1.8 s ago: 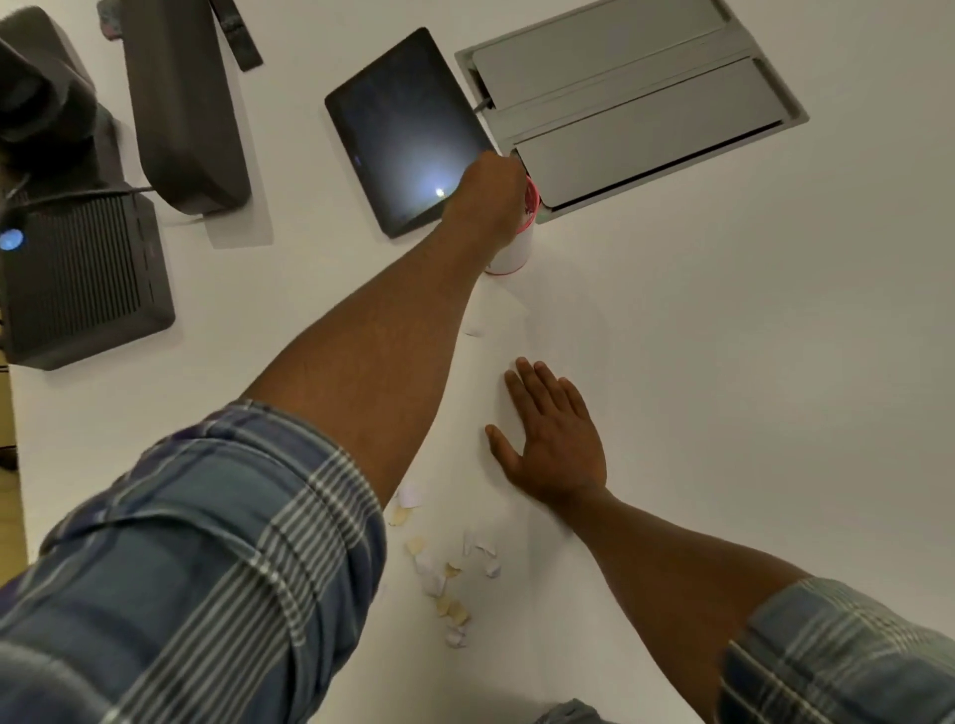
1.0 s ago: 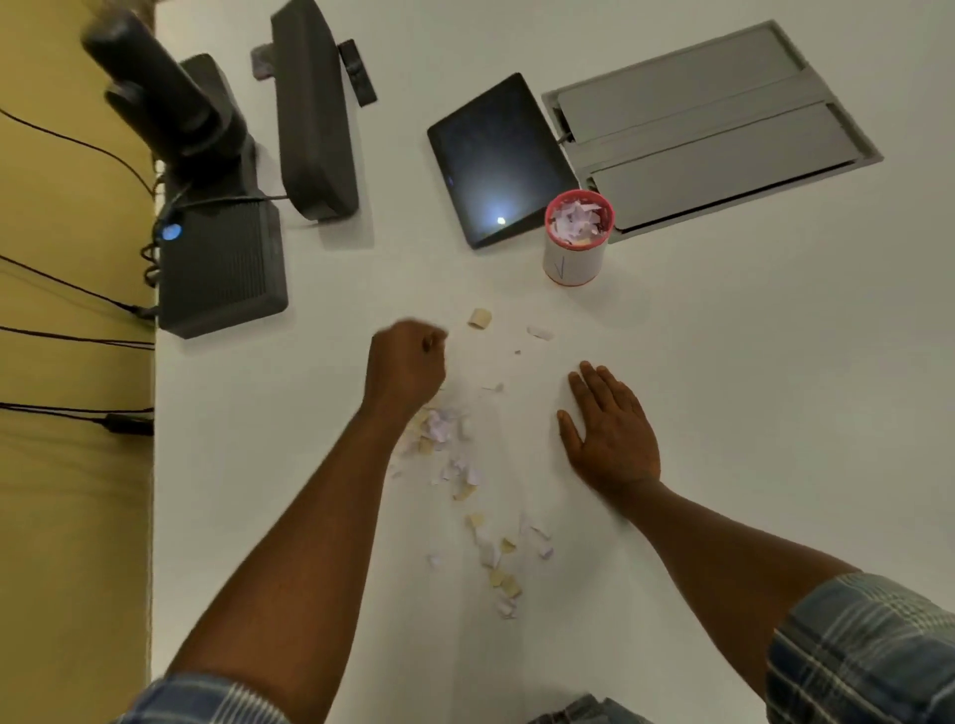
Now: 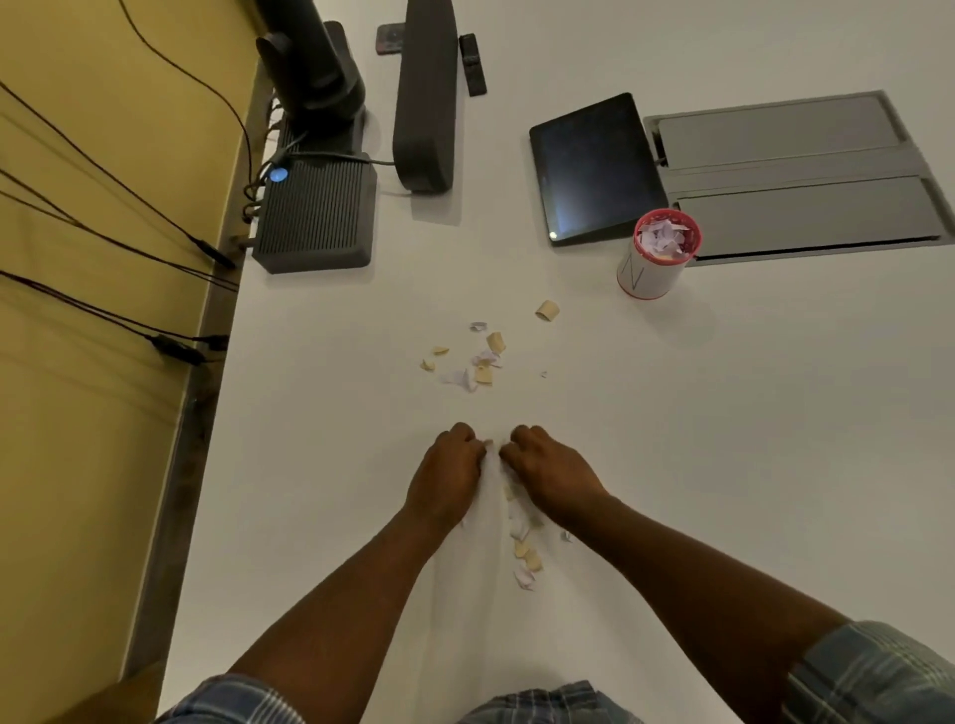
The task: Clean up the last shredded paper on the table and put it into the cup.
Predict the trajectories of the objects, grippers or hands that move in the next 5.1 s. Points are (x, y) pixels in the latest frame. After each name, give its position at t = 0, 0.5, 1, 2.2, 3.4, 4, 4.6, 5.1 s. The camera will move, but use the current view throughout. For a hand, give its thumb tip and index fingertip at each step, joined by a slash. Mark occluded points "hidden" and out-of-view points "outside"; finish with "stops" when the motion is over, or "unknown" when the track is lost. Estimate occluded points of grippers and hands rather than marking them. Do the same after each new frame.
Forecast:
bunch of shredded paper: (515, 481) (555, 522) (524, 512) (584, 494) (649, 237) (659, 236) (683, 232) hidden
bunch of shredded paper: (485, 451) (490, 512) (506, 511) (525, 532) (486, 440) (492, 438) (584, 343) (685, 238)
left hand: (477, 444)/(476, 455) (483, 550)/(467, 501) (521, 542)/(511, 528) (501, 581)/(522, 539) (485, 446)/(484, 443) (489, 438)/(492, 436) (583, 343)/(591, 338) (680, 240)/(668, 223)
right hand: (516, 466)/(509, 457) (578, 513)/(586, 476) (536, 548)/(525, 511) (582, 492)/(578, 480) (656, 249)/(666, 235) (658, 242)/(669, 213) (634, 408)/(667, 377) (628, 413)/(658, 379)

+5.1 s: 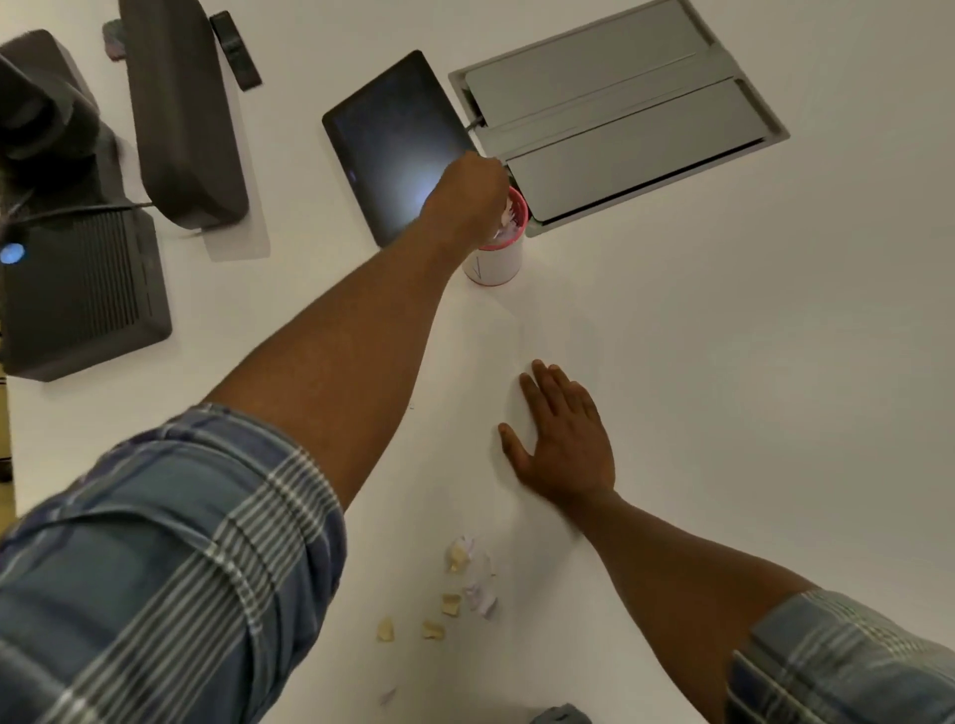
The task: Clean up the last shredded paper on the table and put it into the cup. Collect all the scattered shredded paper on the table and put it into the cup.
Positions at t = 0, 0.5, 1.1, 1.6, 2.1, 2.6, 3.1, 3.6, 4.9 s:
bunch of shredded paper: (506, 213) (497, 226) (478, 233) hidden hidden hidden hidden hidden hidden
bunch of shredded paper: (469, 575) (469, 575) (469, 575) (467, 568) (451, 585) (451, 590) (479, 583) (499, 559) (478, 210)
small bunch of paper scraps: (410, 633) (410, 633) (410, 633) (404, 631) (429, 631) (434, 630) (435, 636) (446, 634) (417, 290)
left hand: (503, 217)/(487, 199) (504, 220)/(495, 191) (358, 398)/(362, 362) (434, 708)/(369, 609) (446, 645)/(408, 602) (428, 636)/(440, 646) (418, 681)/(393, 621) (437, 672)/(451, 636) (427, 295)/(423, 282)
right hand: (506, 424)/(530, 372) (505, 424)/(528, 373) (509, 426)/(527, 371) (457, 634)/(478, 531) (450, 620)/(440, 547) (473, 644)/(465, 633) (476, 592)/(474, 586) (490, 575)/(489, 571) (487, 193)/(490, 208)

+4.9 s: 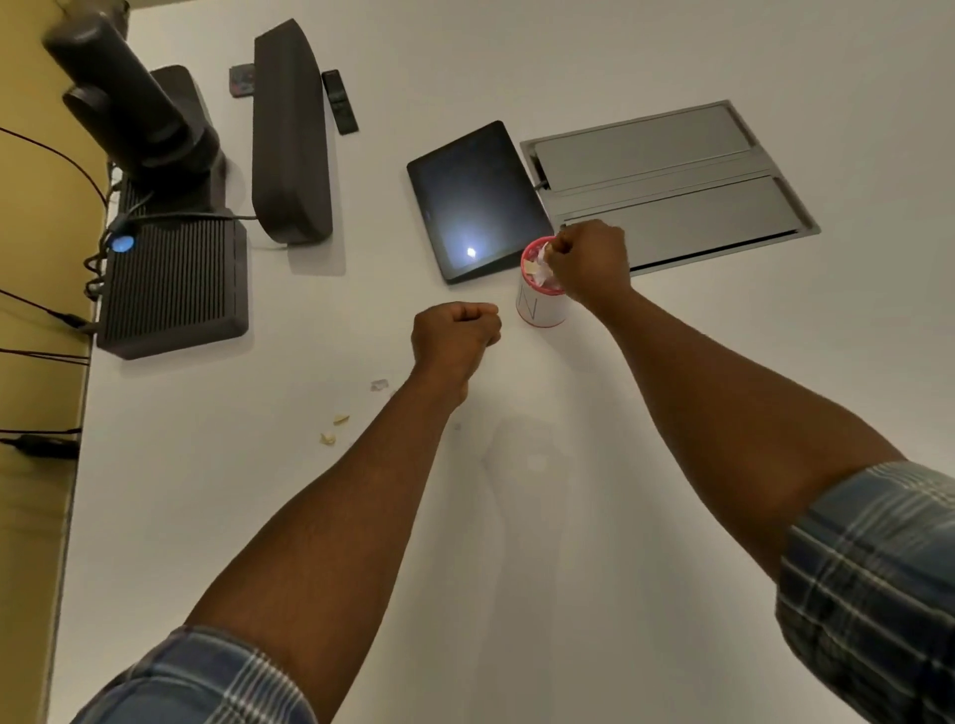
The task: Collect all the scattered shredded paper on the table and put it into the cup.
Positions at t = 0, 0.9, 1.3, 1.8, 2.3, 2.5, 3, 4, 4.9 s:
bunch of shredded paper: (546, 260) (547, 264) (562, 271) hidden hidden hidden hidden hidden hidden
small bunch of paper scraps: (489, 321) (492, 305) (549, 262) (575, 279) (554, 268) hidden hidden hidden hidden
bunch of shredded paper: (387, 420) (387, 420) (387, 420) (387, 420) (387, 420) (387, 420) (391, 421) (458, 518) (443, 566)
left hand: (496, 326)/(497, 314) (495, 304)/(495, 294) (548, 252)/(545, 245) (568, 282)/(569, 259) (420, 354)/(431, 346) (356, 418)/(359, 399) (365, 406)/(337, 399) (455, 534)/(450, 510) (439, 588)/(429, 550)
right hand: (557, 246)/(557, 260) (554, 239)/(554, 233) (571, 410)/(569, 389) (545, 429)/(562, 395) (542, 425)/(560, 391) (541, 399)/(572, 354) (468, 361)/(491, 329) (463, 541)/(455, 520) (490, 600)/(474, 571)

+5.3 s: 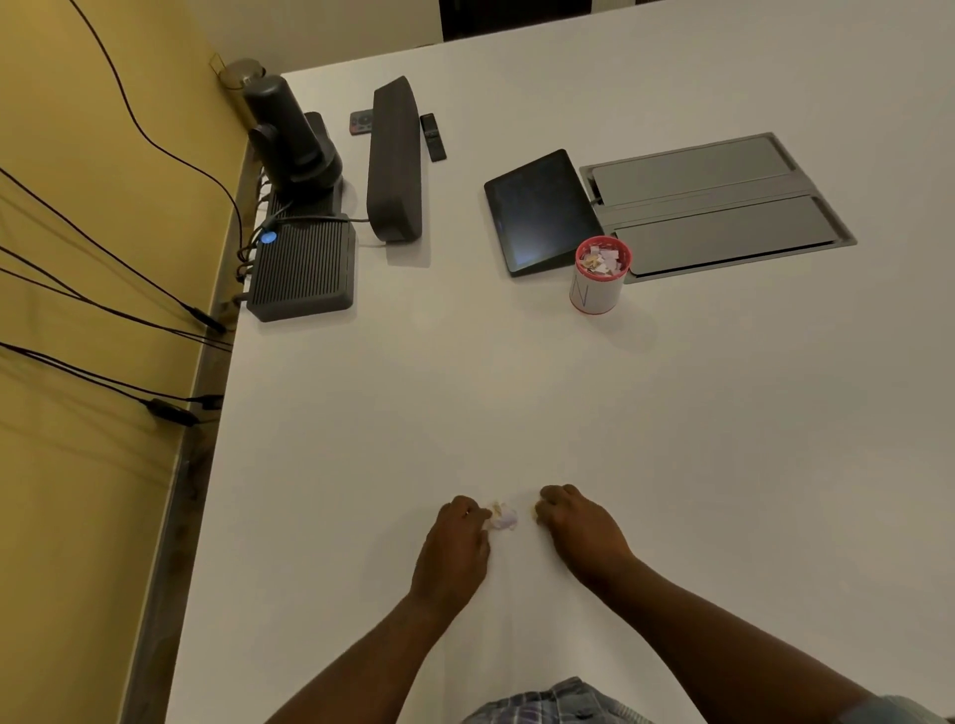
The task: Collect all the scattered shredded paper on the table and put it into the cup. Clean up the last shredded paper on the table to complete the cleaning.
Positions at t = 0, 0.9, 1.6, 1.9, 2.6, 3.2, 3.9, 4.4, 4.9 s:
bunch of shredded paper: (503, 517) (517, 527) (468, 456) (472, 446) (463, 437) (488, 421) (608, 257) (617, 264) (602, 259)
small bunch of paper scraps: (537, 512) (541, 521) (594, 353) (603, 255) (590, 260) (600, 253) hidden hidden hidden
left hand: (482, 534)/(488, 520) (488, 525)/(490, 532) (459, 453)/(460, 446) (463, 438)/(464, 434) (456, 431)/(458, 424) (492, 410)/(487, 405) (598, 246)/(598, 242) (613, 262)/(610, 250) (543, 286)/(552, 278)
right hand: (553, 520)/(546, 515) (556, 537)/(549, 536) (596, 352)/(595, 343) (604, 255)/(614, 251) (596, 262)/(607, 250) (608, 281)/(611, 267) (587, 414)/(618, 378) stops

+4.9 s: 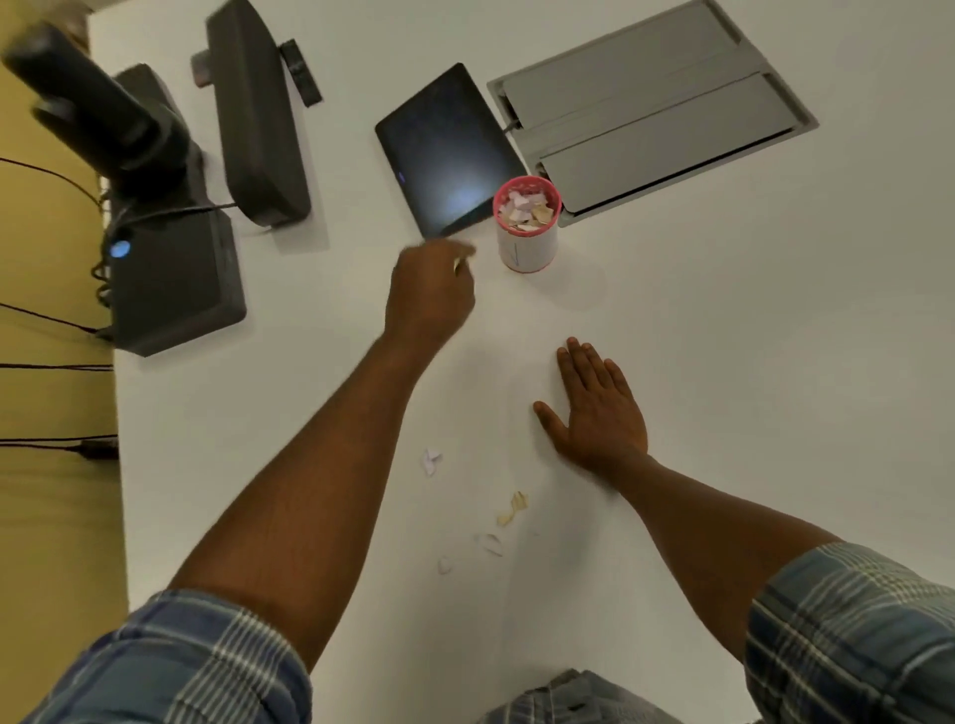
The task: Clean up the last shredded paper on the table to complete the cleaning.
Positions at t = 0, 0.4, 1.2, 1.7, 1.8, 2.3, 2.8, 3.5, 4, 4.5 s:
small bunch of paper scraps: (506, 519) (506, 519) (488, 561) (496, 546) (512, 527) (570, 484) (541, 225) (516, 214) (540, 209) (540, 209)
white paper scraps: (431, 461) (437, 497) (450, 576) (464, 577) (475, 575) (470, 546) (420, 428) (405, 398) (454, 324) (533, 193)
left hand: (456, 264)/(466, 249) (446, 479)/(444, 447) (448, 578)/(450, 589) (476, 583)/(457, 565) (490, 583)/(468, 554) (456, 554)/(469, 547) (427, 427)/(429, 422) (411, 395)/(411, 391) (466, 325)/(462, 314) (527, 185)/(524, 180)
right hand: (543, 400)/(569, 348) (531, 463)/(536, 429) (516, 595)/(506, 584) (507, 555)/(502, 557) (517, 532)/(512, 534) (566, 489)/(568, 483) (543, 233)/(543, 237) (522, 205)/(529, 194) (555, 276)/(561, 252) (527, 391)/(543, 344)

